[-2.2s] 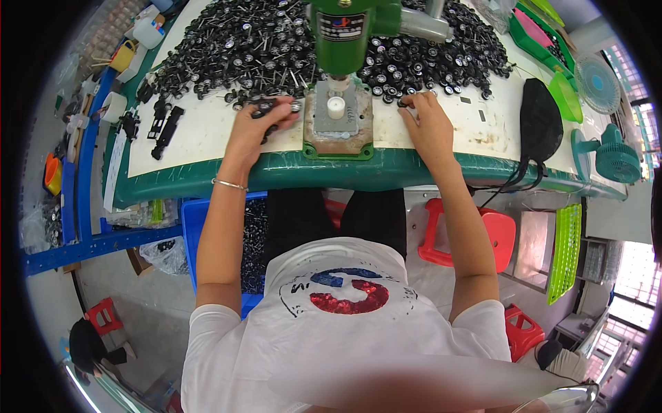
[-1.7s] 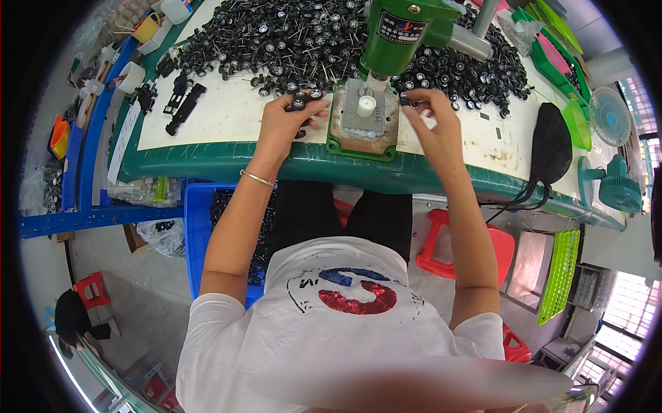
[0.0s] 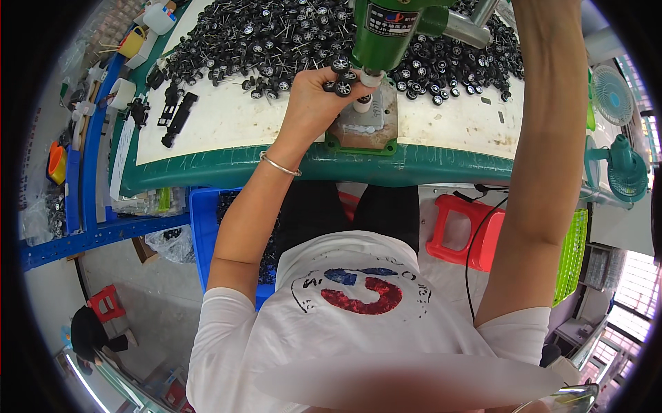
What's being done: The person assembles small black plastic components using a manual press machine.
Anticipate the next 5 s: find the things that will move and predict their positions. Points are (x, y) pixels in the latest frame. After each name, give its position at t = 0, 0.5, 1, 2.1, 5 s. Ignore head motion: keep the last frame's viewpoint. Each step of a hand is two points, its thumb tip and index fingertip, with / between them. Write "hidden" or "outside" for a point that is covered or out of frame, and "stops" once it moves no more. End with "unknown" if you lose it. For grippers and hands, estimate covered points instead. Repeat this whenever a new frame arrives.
metal press lever: hidden hidden hidden (462, 6) (500, 21)
small black wheel: hidden hidden hidden (438, 98) (362, 100)
left hand: (372, 88)/(354, 92) (369, 92)/(353, 93) (355, 79)/(352, 80) (310, 90)/(309, 83) (366, 91)/(365, 85)

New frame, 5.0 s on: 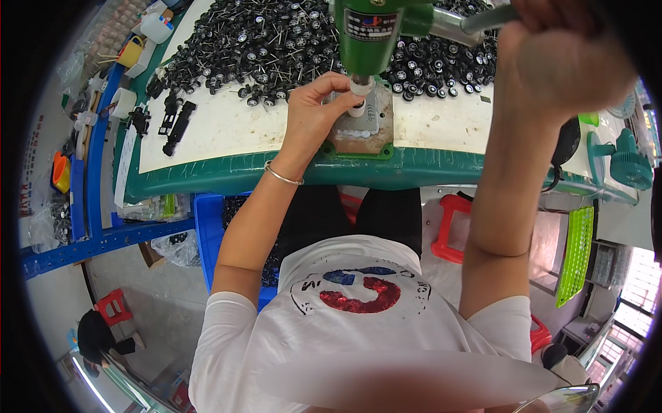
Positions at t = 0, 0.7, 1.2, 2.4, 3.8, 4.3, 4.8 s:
metal press lever: (490, 19) outside outside outside outside (474, 1) (485, 31)
bunch of black wheeled axles: (357, 99) (308, 93) (310, 87) (282, 92) (328, 85) (327, 86) (329, 92)
small black wheel: hidden hidden hidden (415, 93) (359, 104) (359, 104) hidden
left hand: (360, 97)/(359, 91) (317, 86)/(314, 79) (320, 88)/(316, 81) (313, 94)/(316, 86) (366, 93)/(365, 86) stops

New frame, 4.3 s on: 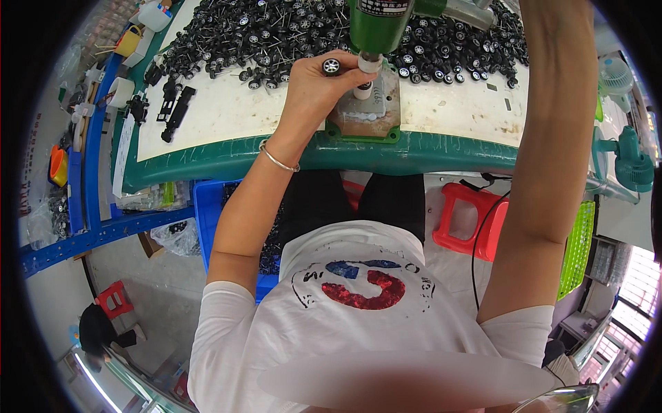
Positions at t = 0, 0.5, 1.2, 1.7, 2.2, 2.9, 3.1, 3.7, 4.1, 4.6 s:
bunch of black wheeled axles: (331, 67) (333, 74) (280, 87) (306, 55) (277, 67) (300, 80) (320, 76) (336, 65) (330, 69) (331, 70)
small black wheel: hidden hidden hidden (427, 73) (417, 79) (361, 83) stops
left hand: (369, 77)/(368, 69) (369, 77)/(367, 69) (297, 66)/(302, 63) (312, 57)/(308, 48) (300, 54)/(304, 49) (335, 77)/(335, 71) (356, 78)/(352, 70) (373, 75)/(367, 66) (372, 75)/(367, 67) (367, 75)/(363, 70)

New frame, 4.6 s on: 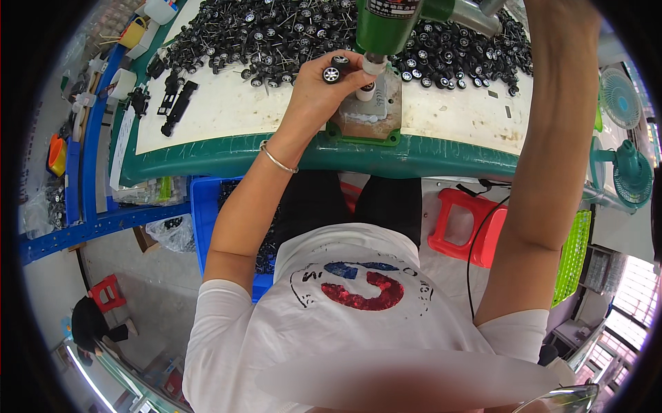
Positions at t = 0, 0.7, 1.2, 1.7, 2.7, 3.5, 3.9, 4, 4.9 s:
bunch of black wheeled axles: (335, 70) (343, 79) (308, 72) (313, 68) (308, 73) (285, 55) (274, 74) (276, 83) (249, 102)
small black wheel: hidden hidden hidden hidden (400, 79) (365, 83) stops
left hand: (371, 77)/(366, 71) (376, 85)/(373, 75) (325, 56)/(320, 56) (317, 72)/(313, 64) (315, 74)/(313, 63) (310, 51)/(294, 55) (312, 78)/(298, 84) (304, 89)/(288, 89) (272, 93)/(276, 96)

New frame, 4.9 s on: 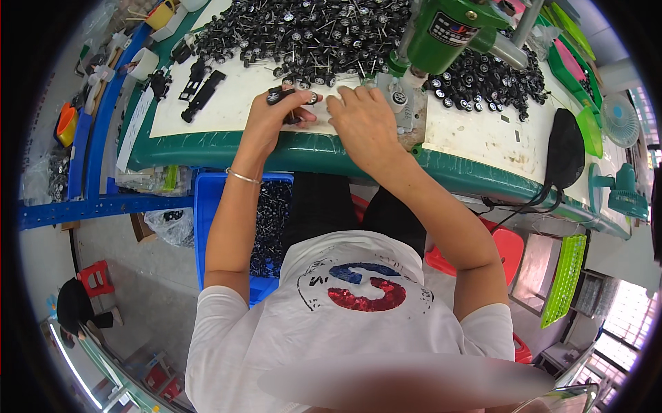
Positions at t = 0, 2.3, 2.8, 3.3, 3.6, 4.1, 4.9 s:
metal press lever: (526, 22) hidden (592, 89) (527, 22) (533, 24) (523, 36) (523, 36)
bunch of black wheeled axles: (281, 99) (376, 72) (380, 83) (341, 87) (225, 158) hidden hidden
small black wheel: hidden hidden hidden hidden hidden (447, 102) (417, 94)
left hand: (306, 93)/(308, 97) (406, 94)/(396, 83) (412, 93)/(404, 79) (343, 64)/(347, 64) (236, 155)/(238, 143) (321, 91)/(307, 91) (329, 96)/(325, 93)

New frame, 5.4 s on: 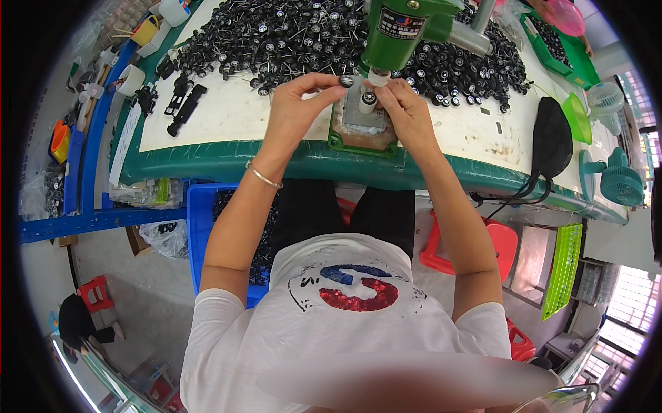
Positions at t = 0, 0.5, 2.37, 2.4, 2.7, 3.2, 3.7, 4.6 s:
metal press lever: (483, 14) (483, 14) (547, 50) (542, 51) (555, 60) (491, 13) stops
metal axle with black wheel: (345, 82) (373, 85) (373, 94) (370, 93) (366, 90) (331, 82) (288, 94) (307, 94)
small black wheel: hidden hidden hidden hidden hidden hidden (444, 101) (399, 91)
left hand: (341, 93)/(340, 86) (373, 91)/(372, 81) (375, 96)/(376, 88) (371, 96)/(372, 88) (367, 91)/(368, 74) (325, 80)/(327, 69) (309, 93)/(305, 85) (311, 96)/(311, 85)
right hand: (378, 93)/(370, 84) (367, 110)/(374, 90) unknown

